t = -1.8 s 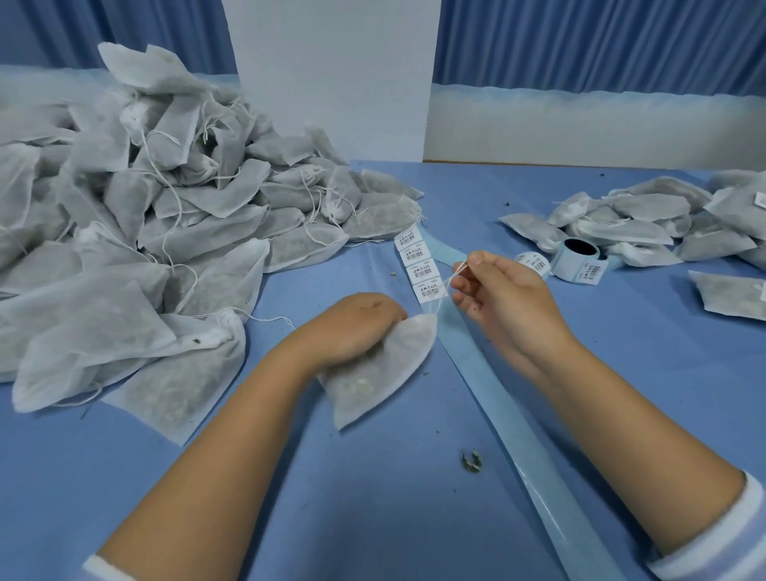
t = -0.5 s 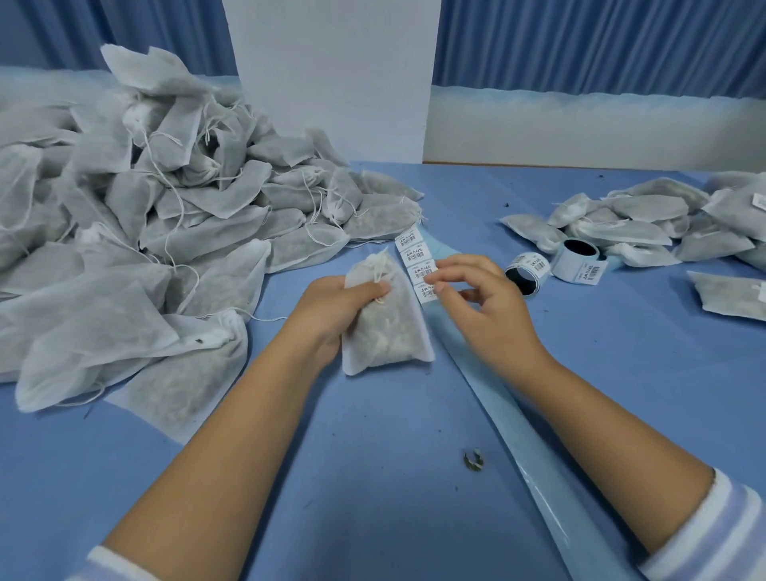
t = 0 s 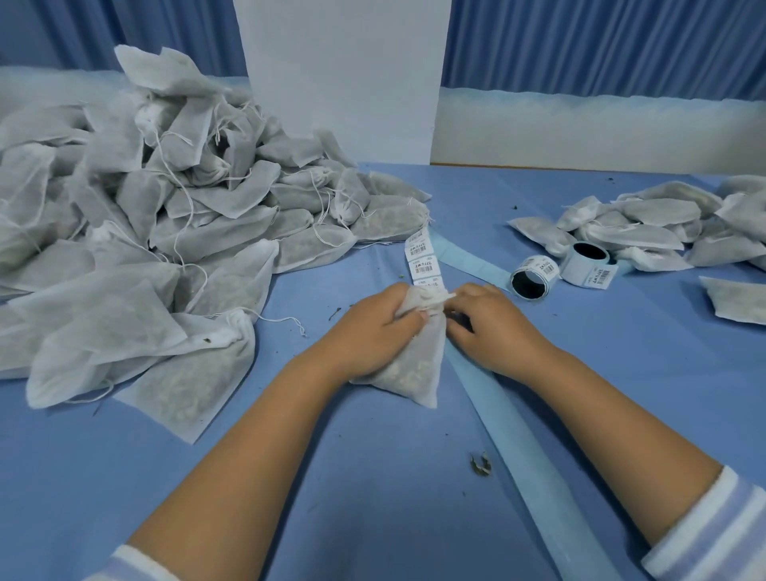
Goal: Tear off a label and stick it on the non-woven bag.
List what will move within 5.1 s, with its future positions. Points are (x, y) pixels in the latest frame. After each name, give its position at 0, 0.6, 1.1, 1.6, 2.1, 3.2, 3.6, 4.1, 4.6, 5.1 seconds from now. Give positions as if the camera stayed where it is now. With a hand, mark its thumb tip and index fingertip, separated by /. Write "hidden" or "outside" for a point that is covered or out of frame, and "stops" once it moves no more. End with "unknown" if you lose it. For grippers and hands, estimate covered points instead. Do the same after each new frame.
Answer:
white non-woven drawstring bag: (410, 353) (409, 374) (404, 376) (405, 377) (403, 377) (411, 384) (410, 383) (409, 377) (408, 326) (420, 327)
white barcode label: (435, 297) (433, 303) (433, 307) (441, 315) (435, 308) (441, 306) (437, 305) (466, 276) (459, 291) (463, 259)
left hand: (422, 310)/(404, 319) (429, 335)/(412, 343) (427, 340)/(436, 335) (429, 337)/(445, 328) (429, 338)/(443, 329) (430, 341)/(439, 332) (430, 344)/(428, 341) (431, 336)/(443, 327) (407, 284)/(407, 296) (418, 294)/(411, 300)
right hand: (443, 318)/(437, 321) (448, 320)/(441, 307) (445, 330)/(441, 307) (446, 326)/(440, 308) (445, 313)/(440, 316) (454, 309)/(457, 323) (456, 301)/(460, 319) (481, 268)/(471, 280) (468, 277)/(455, 281) (472, 257)/(471, 251)

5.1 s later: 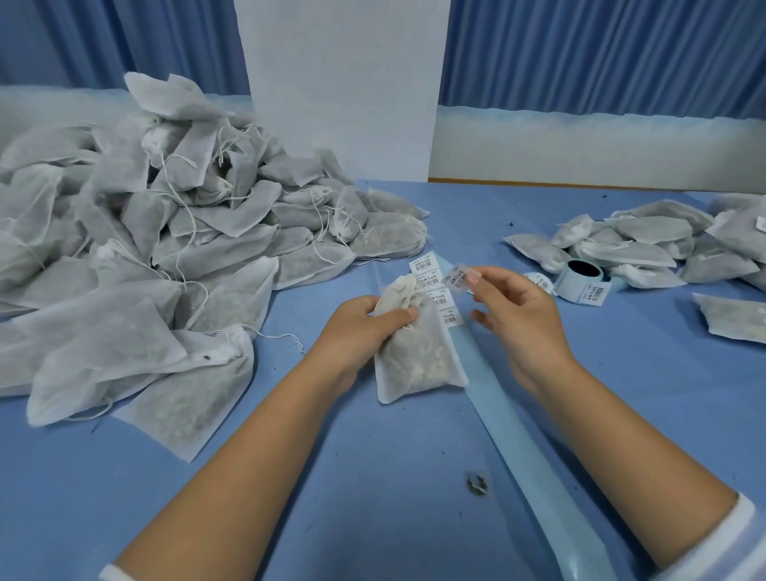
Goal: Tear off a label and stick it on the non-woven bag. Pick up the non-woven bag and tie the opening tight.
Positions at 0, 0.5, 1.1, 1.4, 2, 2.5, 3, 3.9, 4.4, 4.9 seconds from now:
white non-woven drawstring bag: (416, 344) (436, 368) (425, 331) (430, 334) (433, 338) (427, 341) (429, 350) (388, 321) (528, 260) (528, 260)
white non-woven drawstring bag: (233, 298) (233, 298) (233, 298) (233, 298) (233, 298) (233, 298) (233, 298) (233, 298) (233, 298) (281, 279)
white barcode label: (458, 278) (461, 252) (461, 272) (433, 292) (431, 300) (426, 305) (430, 312) (384, 289) hidden hidden
left hand: (415, 311)/(408, 317) (450, 342)/(446, 333) (423, 315)/(413, 332) (429, 316)/(418, 331) (435, 321)/(425, 324) (405, 293)/(418, 313) (412, 292)/(421, 316) (369, 286)/(379, 309) (339, 297)/(332, 287) (310, 302)/(295, 293)
right hand: (467, 276)/(466, 269) (436, 293)/(465, 244) (469, 270)/(468, 271) (438, 294)/(450, 292) (434, 301)/(427, 306) (428, 308)/(439, 306) (435, 303)/(418, 307) (408, 343)/(412, 340) (431, 313)/(425, 275) (423, 325)/(408, 308)

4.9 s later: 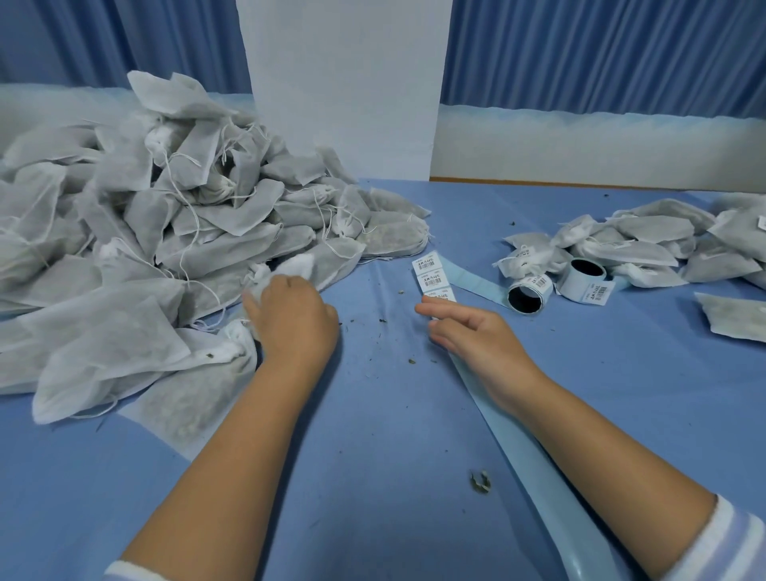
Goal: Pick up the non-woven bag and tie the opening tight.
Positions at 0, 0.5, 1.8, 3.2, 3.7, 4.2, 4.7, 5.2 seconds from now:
white non-woven drawstring bag: (285, 278) (399, 316) (390, 345) (379, 354) (377, 358) (376, 356) (376, 362) (378, 364)
left hand: (313, 300)/(298, 291) (402, 320)/(412, 304) (427, 300)/(441, 292) (418, 312)/(422, 325) (420, 310)/(417, 323) (413, 303)/(415, 318) (413, 308)/(416, 325) (416, 309)/(418, 324)
right hand: (426, 324)/(411, 307) (426, 318)/(425, 280) (435, 308)/(427, 308) (426, 328)/(422, 333) (423, 326)/(424, 314) (423, 327)/(424, 320) (427, 324)/(426, 314) (420, 324)/(419, 315)

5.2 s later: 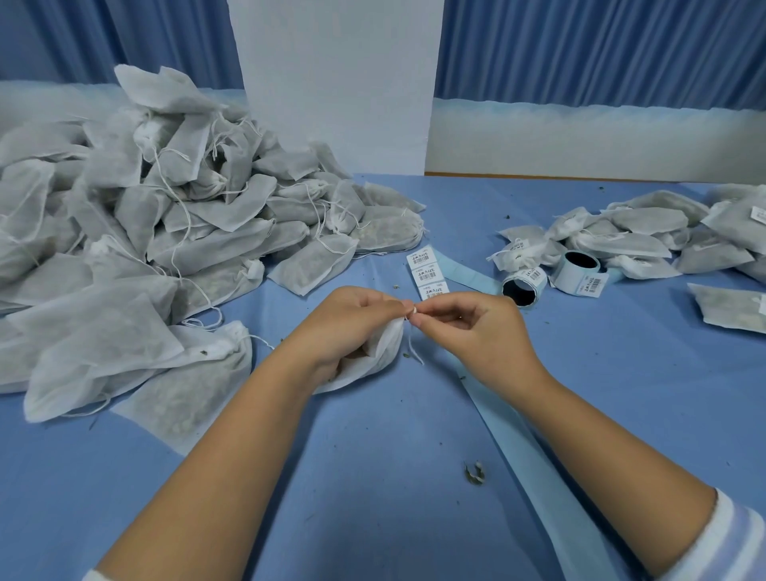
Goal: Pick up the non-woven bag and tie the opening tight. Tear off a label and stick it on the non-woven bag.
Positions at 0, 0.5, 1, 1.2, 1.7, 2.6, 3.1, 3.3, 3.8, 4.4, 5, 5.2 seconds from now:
white non-woven drawstring bag: (370, 357) (370, 357) (370, 362) (369, 363) (370, 358) (376, 369) (393, 351) (399, 353) (398, 349) (411, 398) stops
left hand: (410, 303)/(411, 318) (411, 302)/(413, 315) (403, 313)/(429, 333) (402, 322)/(422, 340) (404, 308)/(416, 321) (392, 319)/(412, 326) (397, 292)/(389, 309) (396, 293)/(403, 309) (393, 302)/(393, 317) (432, 344)/(435, 342) stops
right hand: (413, 318)/(412, 308) (414, 318)/(412, 310) (421, 312)/(415, 309) (422, 307)/(417, 308) (428, 301)/(423, 301) (461, 277)/(450, 287) (414, 312)/(408, 309) (404, 330)/(402, 325) (457, 300)/(437, 293) (440, 320)/(433, 299) (438, 320)/(437, 303) (440, 318)/(441, 308)

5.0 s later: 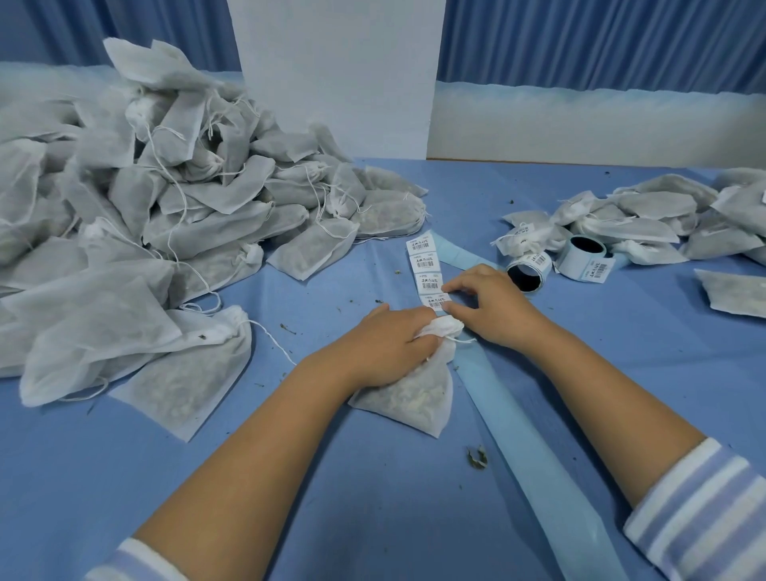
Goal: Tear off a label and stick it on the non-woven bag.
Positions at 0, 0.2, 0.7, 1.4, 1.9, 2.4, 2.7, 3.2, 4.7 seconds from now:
white non-woven drawstring bag: (413, 385) (413, 385) (413, 385) (414, 386) (410, 375) (398, 369) (398, 368) (401, 357) (409, 321)
white barcode label: (436, 302) (436, 302) (432, 302) (434, 301) (432, 300) (430, 298) (433, 298) (432, 220) (428, 284)
left hand: (434, 327)/(431, 332) (435, 327)/(432, 330) (433, 327)/(427, 334) (434, 328)/(427, 335) (429, 323)/(431, 327) (417, 320)/(433, 330) (414, 318)/(432, 304) (418, 301)/(428, 309) (435, 295)/(414, 305)
right hand: (440, 306)/(440, 289) (443, 304)/(443, 293) (445, 303)/(447, 300) (447, 289)/(448, 287) (442, 302)/(437, 296) (445, 295)/(442, 292) (448, 295)/(447, 297) (437, 274)/(442, 236) (431, 276)/(425, 281)

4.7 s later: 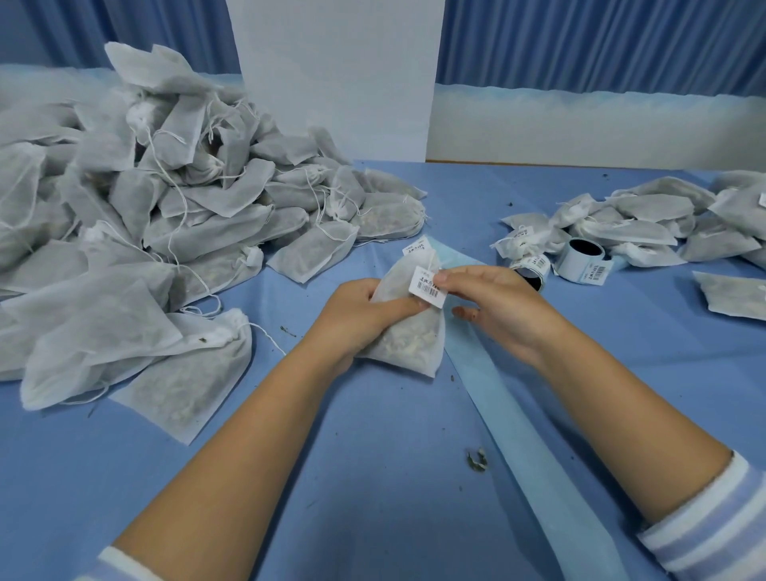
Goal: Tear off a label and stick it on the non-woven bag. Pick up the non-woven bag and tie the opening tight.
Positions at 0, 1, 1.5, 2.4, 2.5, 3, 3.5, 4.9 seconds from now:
white non-woven drawstring bag: (409, 323) (416, 324) (419, 314) (678, 254) stops
white non-woven drawstring bag: (314, 250) (314, 250) (314, 250) (314, 250) (314, 250) (347, 263) (380, 285) (365, 327)
white barcode label: (427, 286) (422, 285) (429, 281) (634, 216) hidden hidden hidden hidden
left hand: (435, 298)/(414, 307) (410, 269)/(417, 290) (413, 262)/(415, 289) (338, 273)/(335, 262) (329, 284)/(327, 274) (334, 255)/(335, 259) (330, 251)/(344, 251) (407, 273)/(413, 260)
right hand: (431, 279)/(424, 284) (426, 277)/(412, 285) (424, 288)/(412, 286) (456, 266)/(463, 217) (440, 280)/(434, 242) (429, 295)/(419, 272) (425, 305)/(418, 274) (409, 306)/(403, 315)

